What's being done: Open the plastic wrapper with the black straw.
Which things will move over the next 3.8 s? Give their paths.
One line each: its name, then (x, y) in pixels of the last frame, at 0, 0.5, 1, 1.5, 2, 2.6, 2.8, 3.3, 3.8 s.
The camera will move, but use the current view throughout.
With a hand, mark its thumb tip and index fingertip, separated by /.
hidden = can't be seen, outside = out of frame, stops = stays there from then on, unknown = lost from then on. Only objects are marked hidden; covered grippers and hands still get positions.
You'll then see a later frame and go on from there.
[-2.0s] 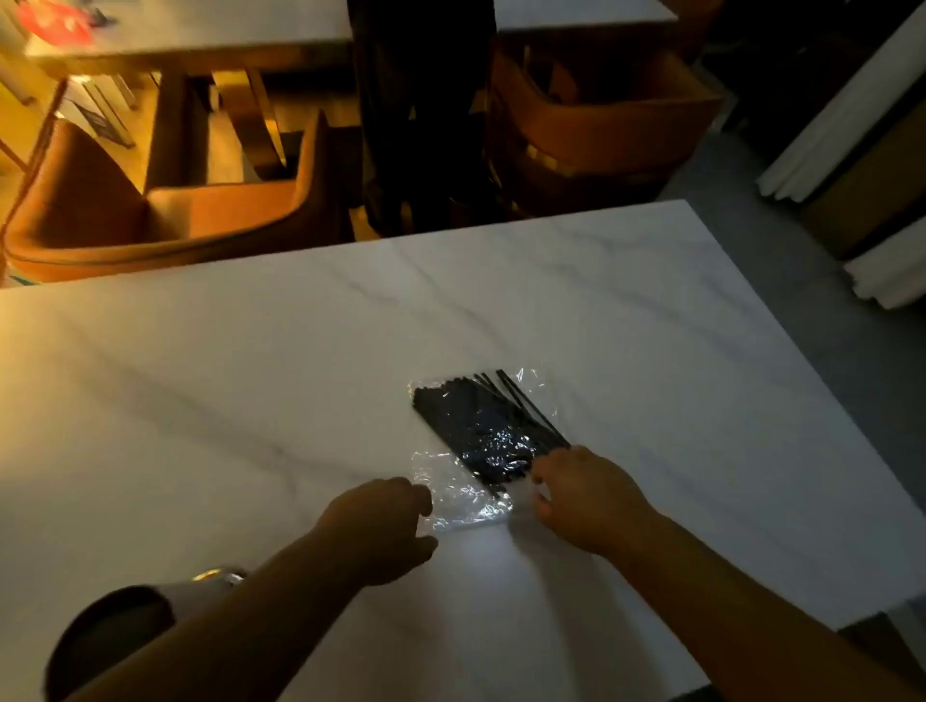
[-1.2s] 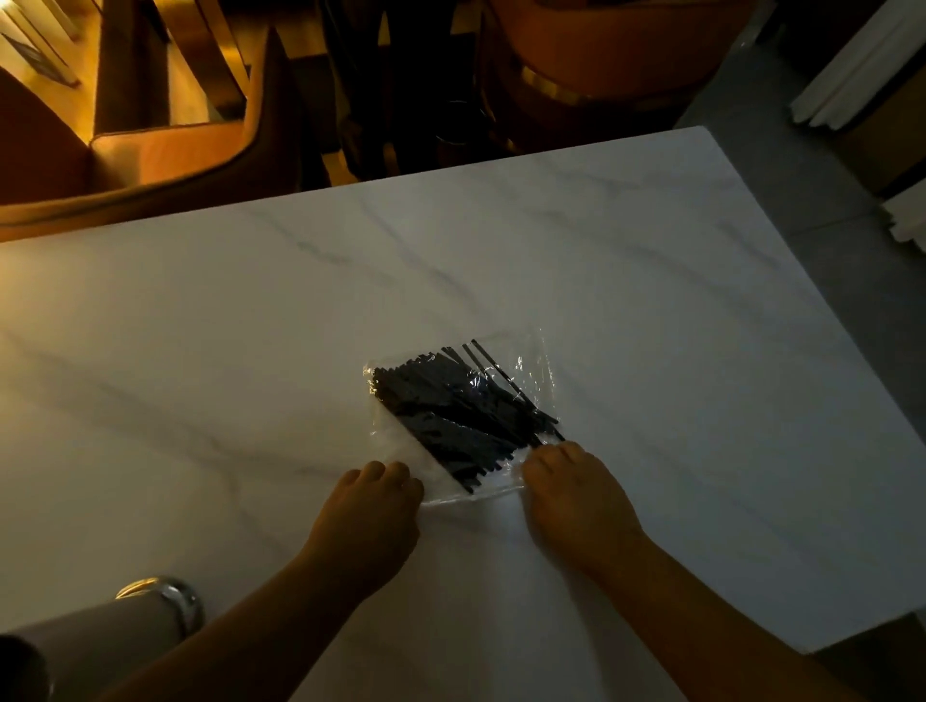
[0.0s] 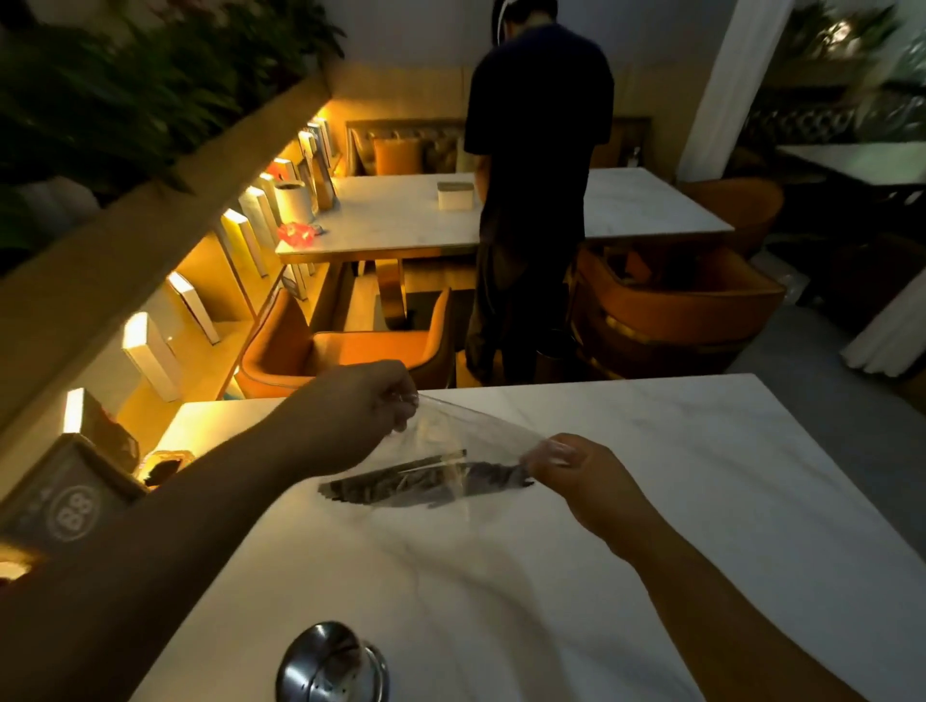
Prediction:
clear plastic wrapper: (434, 456) (444, 445) (441, 436) (417, 378) (362, 408) (375, 383) (373, 383) (402, 366) (414, 345)
large bundle of black straws: (422, 482) (443, 505) (457, 488) (462, 434) (410, 481) (443, 417) (421, 449) (456, 456) (478, 436)
left hand: (407, 402)/(416, 403) (449, 494)/(396, 345) (397, 341)/(399, 336) (419, 292)/(425, 300) (355, 273)/(361, 271) (215, 325)/(224, 327) (210, 360)/(225, 364) (213, 344)/(241, 345) (264, 383)/(250, 367)
right hand: (532, 455)/(530, 463) (469, 366)/(460, 384) (482, 368)/(472, 390) (554, 407)/(583, 389) (502, 427)/(484, 428) (514, 351)/(492, 359) (530, 334)/(508, 344) (579, 302)/(555, 317) (587, 270)/(558, 285)

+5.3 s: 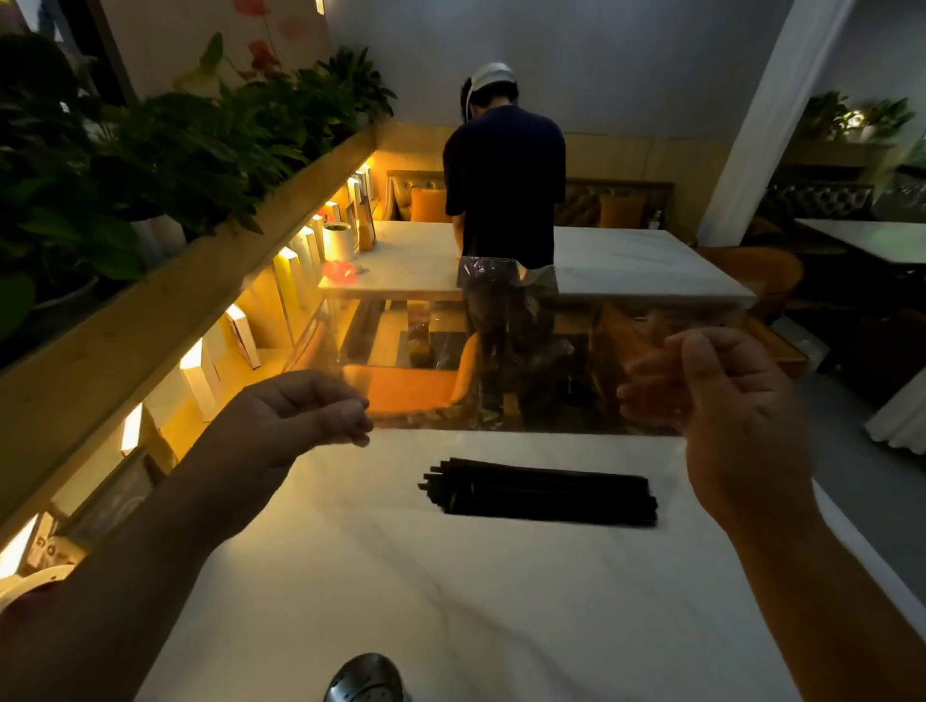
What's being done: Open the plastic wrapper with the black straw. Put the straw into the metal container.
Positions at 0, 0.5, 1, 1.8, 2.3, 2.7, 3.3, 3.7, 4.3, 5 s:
clear plastic wrapper: (521, 405) (496, 446) (498, 585) (458, 587) (432, 564) (411, 553) (547, 531) (620, 524) (624, 466) (633, 543)
large bundle of black straws: (541, 494) (540, 535) (564, 661) (530, 656) (433, 677) (370, 698) stops
left hand: (349, 410)/(358, 406) (355, 460)/(369, 462) (347, 623)/(368, 629) (314, 689)/(337, 682) (294, 701)/(318, 691) (294, 692)/(313, 683) (406, 587)/(403, 575) (474, 546)/(441, 525) (582, 508)/(572, 496) (583, 509)/(580, 504)
right hand: (696, 336)/(661, 345) (660, 397)/(631, 400) (636, 512)/(609, 519) (538, 504)/(523, 519) (444, 477)/(435, 493) (398, 446)/(394, 464) (606, 417)/(590, 431) (781, 445)/(758, 438) (752, 541)/(748, 528) (718, 532)/(699, 529)

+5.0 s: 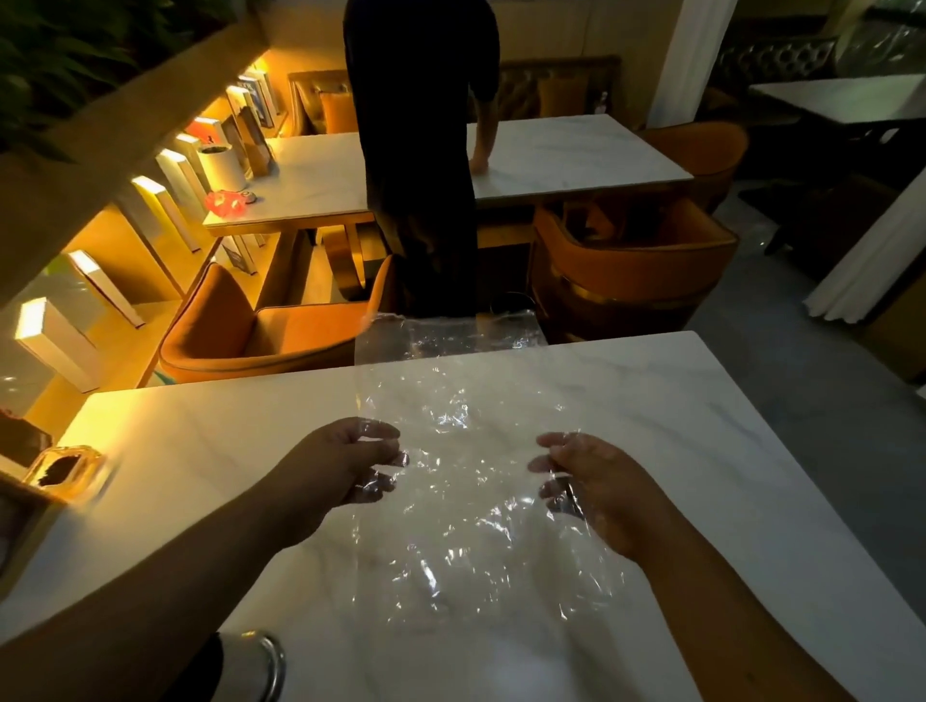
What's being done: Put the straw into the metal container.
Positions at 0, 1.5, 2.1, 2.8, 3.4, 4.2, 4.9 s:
clear plastic wrapper: (470, 470) (477, 550) (498, 550) stops
large bundle of black straws: (195, 673) (195, 673) (195, 673) (175, 660) (159, 668) (110, 694) (110, 694)
left hand: (393, 447)/(396, 440) (434, 567)/(419, 529) (339, 559)/(325, 514) outside/(159, 613) (149, 657)/(155, 643) outside (147, 658)/(149, 599)
right hand: (556, 448)/(539, 446) (527, 577)/(537, 537) (376, 594)/(394, 529) (163, 701)/(195, 610) (154, 669)/(183, 625) (152, 615)/(150, 614) (98, 656)/(130, 637)

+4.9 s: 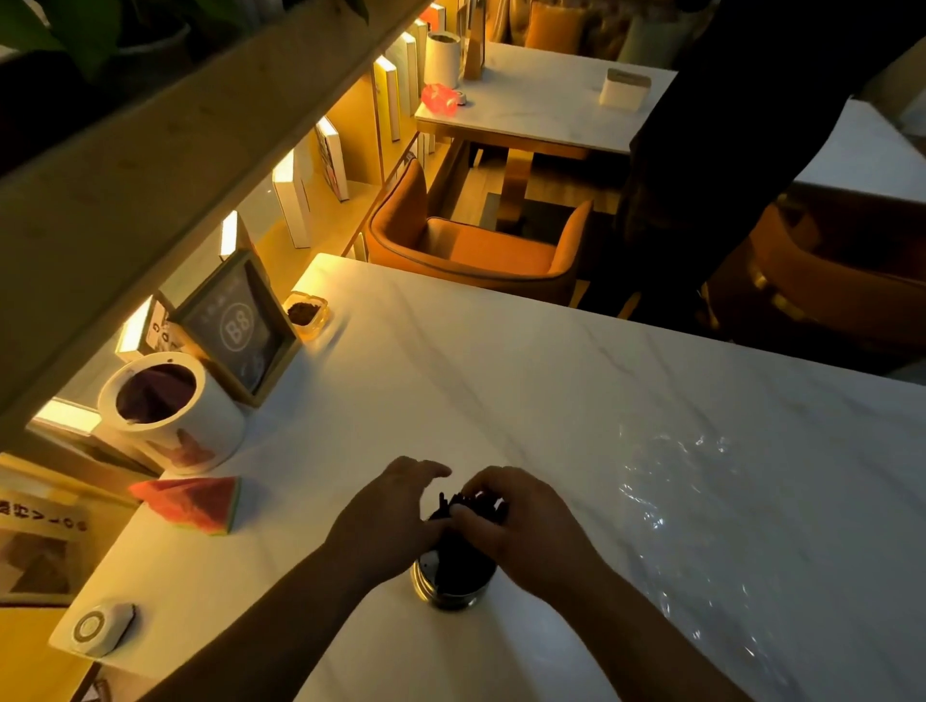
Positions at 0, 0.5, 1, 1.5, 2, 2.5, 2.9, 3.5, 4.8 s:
small bunch of black straws: hidden hidden (410, 411) (528, 457) hidden hidden hidden hidden hidden
small bunch of black straws: hidden hidden hidden hidden hidden hidden (392, 410) (529, 458) hidden
left hand: (455, 518)/(449, 465) (454, 493)/(451, 489) (332, 374)/(336, 363) (432, 495)/(426, 477) (468, 513)/(472, 488) (447, 475)/(444, 468) (336, 373)/(340, 365) (436, 492)/(432, 469) (452, 490)/(451, 481)
right hand: (458, 506)/(466, 498) (480, 510)/(480, 500) (497, 494)/(489, 492) (504, 443)/(503, 467) (476, 521)/(481, 496) (480, 507)/(483, 493) (516, 489)/(499, 483) (496, 449)/(494, 472) (480, 501)/(481, 483)

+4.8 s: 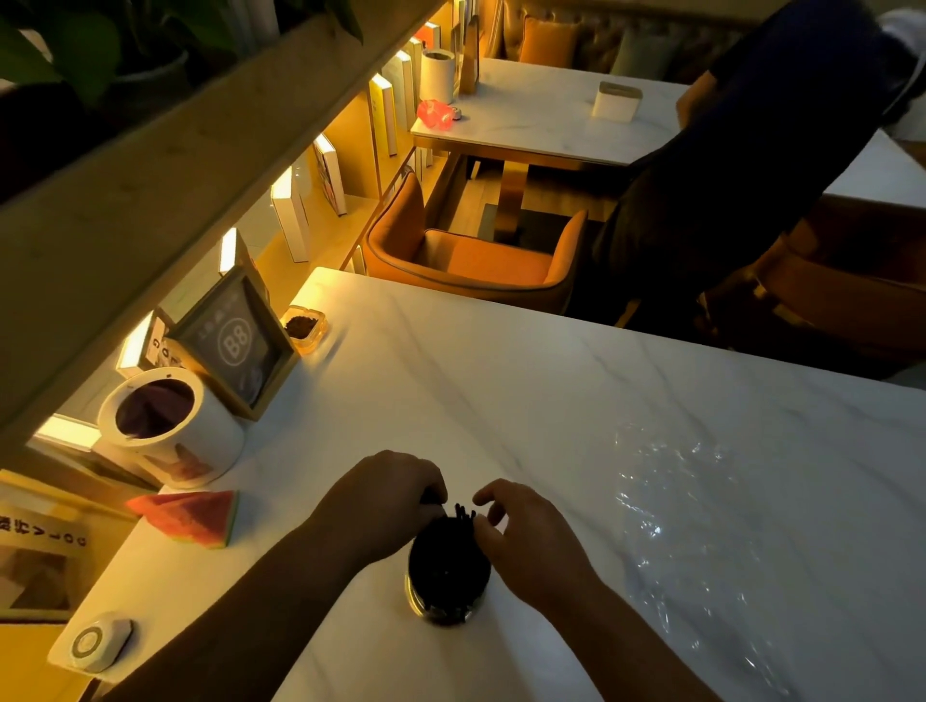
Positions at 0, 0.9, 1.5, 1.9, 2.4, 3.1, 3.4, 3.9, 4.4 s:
small bunch of black straws: hidden (407, 448) (462, 432) (502, 456) (485, 506) (470, 514) hidden hidden hidden
left hand: (445, 501)/(444, 492) (357, 414)/(362, 402) (388, 445)/(388, 436) (428, 485)/(430, 477) (433, 537)/(421, 522) (454, 605)/(427, 524) (459, 620)/(443, 537) (459, 585)/(462, 549) (454, 564)/(460, 554)
right hand: (472, 511)/(474, 493) (501, 508)/(486, 514) (487, 425)/(441, 441) (487, 435)/(484, 441) (457, 506)/(459, 511) (446, 513)/(457, 507) (473, 531)/(487, 492) (481, 539)/(476, 546) (474, 553)/(474, 526)

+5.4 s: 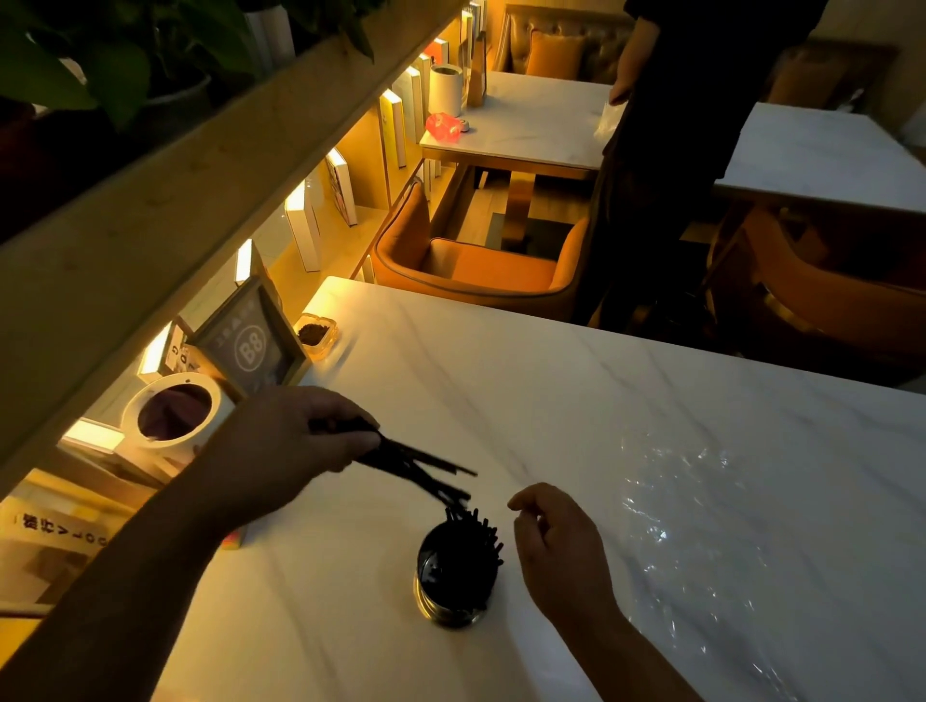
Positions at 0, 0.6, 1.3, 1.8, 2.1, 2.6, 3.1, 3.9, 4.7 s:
small bunch of black straws: (402, 460) (503, 475) hidden hidden hidden hidden hidden hidden hidden
small bunch of black straws: hidden hidden hidden hidden (429, 502) (423, 407) (499, 464) hidden hidden
left hand: (367, 438)/(374, 427) (440, 503)/(449, 496) (471, 537)/(477, 505) (456, 513)/(447, 507) (426, 477)/(418, 470) (337, 396)/(347, 389) (418, 478)/(427, 480) (456, 621)/(449, 561) (458, 577)/(463, 559)
right hand: (525, 514)/(509, 510) (508, 439)/(493, 459) (480, 531)/(491, 510) (472, 526)/(476, 527) (473, 518)/(474, 517) (463, 506)/(468, 526) (489, 430)/(473, 439) (480, 537)/(489, 511) (482, 563)/(478, 559)

